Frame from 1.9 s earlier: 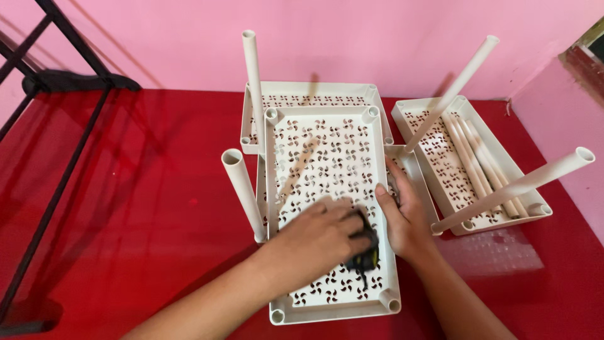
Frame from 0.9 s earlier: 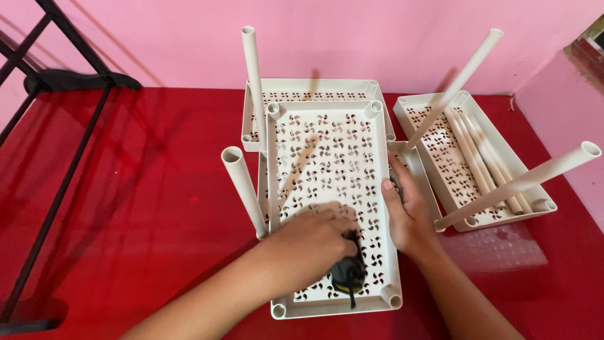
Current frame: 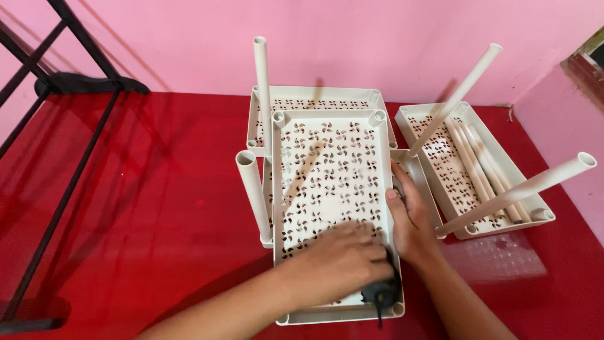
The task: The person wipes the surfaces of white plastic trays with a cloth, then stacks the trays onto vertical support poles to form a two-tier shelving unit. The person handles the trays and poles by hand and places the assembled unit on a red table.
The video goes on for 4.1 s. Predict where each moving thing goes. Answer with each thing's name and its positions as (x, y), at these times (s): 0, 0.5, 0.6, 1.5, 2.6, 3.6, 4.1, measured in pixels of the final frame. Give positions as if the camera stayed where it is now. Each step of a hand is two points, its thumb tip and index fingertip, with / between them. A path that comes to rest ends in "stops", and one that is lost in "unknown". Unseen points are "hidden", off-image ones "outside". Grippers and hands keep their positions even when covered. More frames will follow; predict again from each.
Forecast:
dark gray and yellow cloth: (381, 283) (375, 248) (376, 228) (380, 259) (378, 240) (381, 245) (378, 213)
left hand: (364, 276)/(383, 275) (358, 250)/(375, 243) (359, 238)/(373, 226) (364, 263)/(375, 259) (363, 254)/(369, 243) (365, 250)/(370, 245) (361, 225)/(367, 218)
right hand: (390, 190)/(392, 163) (391, 191)/(391, 163) (391, 191)/(391, 162) (390, 191)/(391, 163) (389, 192)/(390, 164) (395, 194)/(397, 163) (398, 202)/(402, 165)

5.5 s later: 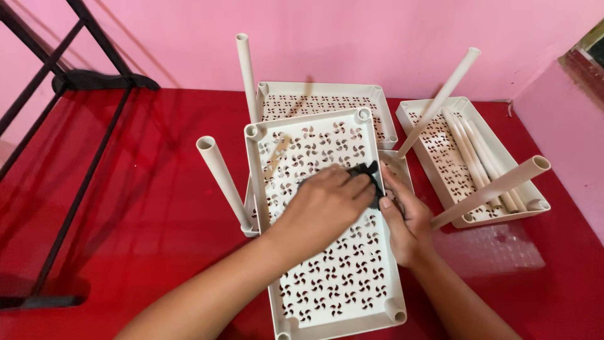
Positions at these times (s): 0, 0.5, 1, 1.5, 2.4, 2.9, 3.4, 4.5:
dark gray and yellow cloth: (366, 181) (358, 172) (363, 221) (351, 264) (351, 197) (323, 302) (214, 220) (137, 311)
white perforated plastic tray: (323, 222) (325, 227) (355, 187) (360, 174) (356, 174) (350, 191) (344, 197) (333, 210)
left hand: (353, 204)/(365, 193) (344, 193)/(356, 178) (351, 229)/(354, 227) (338, 269)/(351, 266) (328, 216)/(350, 174) (302, 295)/(322, 280) (219, 219)/(206, 178) outside/(208, 320)
right hand: (384, 201)/(383, 170) (385, 202)/(384, 168) (414, 175)/(420, 145) (423, 170)/(430, 139) (420, 183)/(442, 147) (414, 181)/(433, 147) (405, 183)/(407, 150) (388, 200)/(378, 183)

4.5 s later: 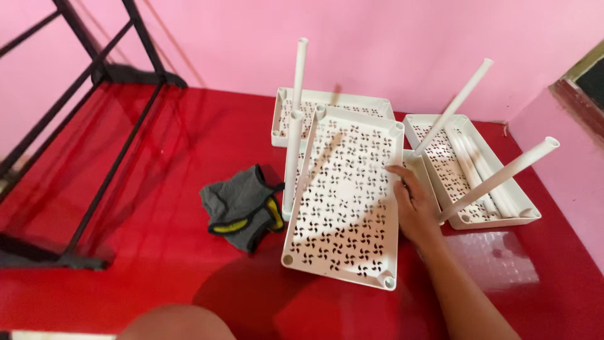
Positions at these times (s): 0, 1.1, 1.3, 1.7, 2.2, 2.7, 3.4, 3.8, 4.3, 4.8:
white perforated plastic tray: (346, 194) (411, 134) (436, 109) (459, 49) (422, 75) (415, 89) (406, 86) (411, 88) (410, 87) (405, 88)
left hand: (312, 233)/(307, 196) (331, 268)/(322, 240) (334, 273)/(324, 244) (379, 220)/(371, 161) (293, 126)/(295, 96) (289, 130)/(289, 92) (300, 134)/(290, 94) (304, 126)/(290, 105) (306, 129)/(286, 107) (295, 119)/(284, 106)
right hand: (396, 185)/(388, 170) (463, 172)/(466, 157) (488, 158)/(501, 144) (497, 127)/(515, 114) (420, 147)/(461, 120) (414, 168)/(452, 122) (523, 142)/(571, 105) (527, 156)/(567, 123) (565, 152)/(568, 126) (562, 148)/(556, 128)

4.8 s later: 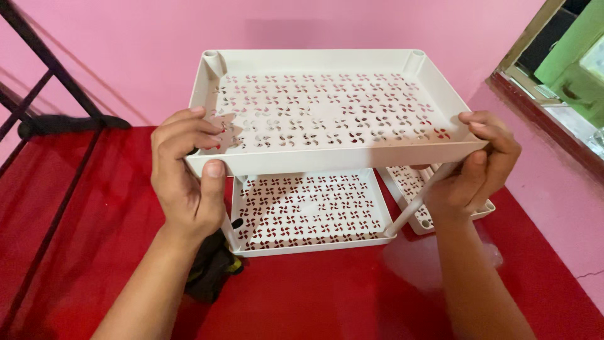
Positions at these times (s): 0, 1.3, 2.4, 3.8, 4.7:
left hand: (219, 155)/(209, 143) (221, 156)/(208, 142) (224, 157)/(210, 144) (219, 158)/(214, 147) (186, 170)/(198, 137)
right hand: (483, 151)/(476, 133) (424, 144)/(480, 118) (466, 167)/(493, 135) outside (420, 81)/(414, 54)

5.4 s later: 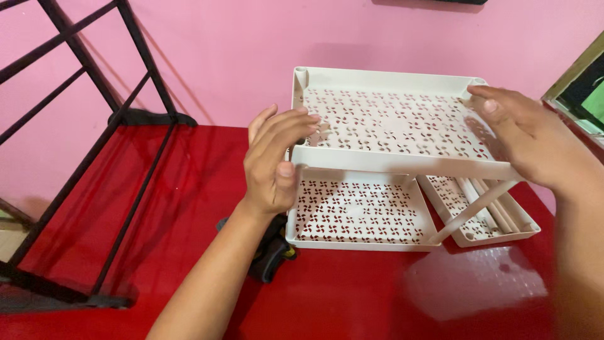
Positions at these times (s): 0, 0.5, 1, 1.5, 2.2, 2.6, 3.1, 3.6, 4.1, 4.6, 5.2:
white perforated plastic tray: (394, 123) (413, 127) (419, 128) (418, 146) (448, 131) (426, 99) (375, 91) (367, 92) (385, 87) (429, 123) (439, 125)
white tray with four upright poles: (359, 211) (359, 211) (359, 211) (359, 225) (370, 214) (379, 188) (338, 166) (339, 168) (340, 161) (371, 196) (375, 200)
left hand: (288, 158)/(311, 131) (246, 104)/(249, 77) (225, 104)/(226, 81) (267, 118)/(273, 99) (338, 154)/(340, 118) (379, 191)/(385, 128) (381, 196)/(395, 159) (385, 200)/(376, 199) (381, 198)/(381, 198) (340, 168)/(346, 163) (356, 182)/(365, 182)
right hand: (485, 107)/(481, 96) (312, 130)/(290, 100) (245, 144)/(233, 85) (292, 174)/(281, 121) (406, 235)/(376, 171) (476, 197)/(442, 161) (438, 178)/(422, 142) (416, 101)/(416, 26) (369, 166)/(366, 109) (499, 190)/(474, 160) (370, 180)/(350, 136)

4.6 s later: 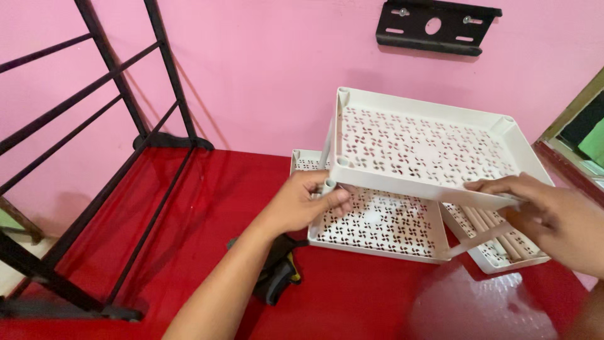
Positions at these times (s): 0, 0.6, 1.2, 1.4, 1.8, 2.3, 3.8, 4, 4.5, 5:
white perforated plastic tray: (429, 151) (438, 153) (437, 156) (439, 156) (433, 170) (424, 154) (425, 154) (425, 154) (425, 155) (446, 159)
white tray with four upright poles: (376, 219) (378, 222) (381, 220) (383, 221) (380, 253) (378, 232) (385, 232) stops
left hand: (347, 189)/(354, 186) (362, 203)/(371, 203) (373, 217)/(374, 212) (374, 228)/(374, 221) (361, 262)/(368, 260) (336, 223)/(328, 197) (329, 108)/(321, 86) (378, 64)/(343, 36) (390, 115)/(354, 102) (422, 117)/(388, 63)
right hand: (497, 215)/(472, 187) (376, 201)/(358, 160) (379, 209)/(361, 174) (384, 214)/(368, 176) (377, 231)/(356, 188) (367, 204)/(353, 160) (423, 131)/(419, 87) (539, 67)/(557, 15) (466, 93)/(479, 63) (546, 116)/(539, 75)

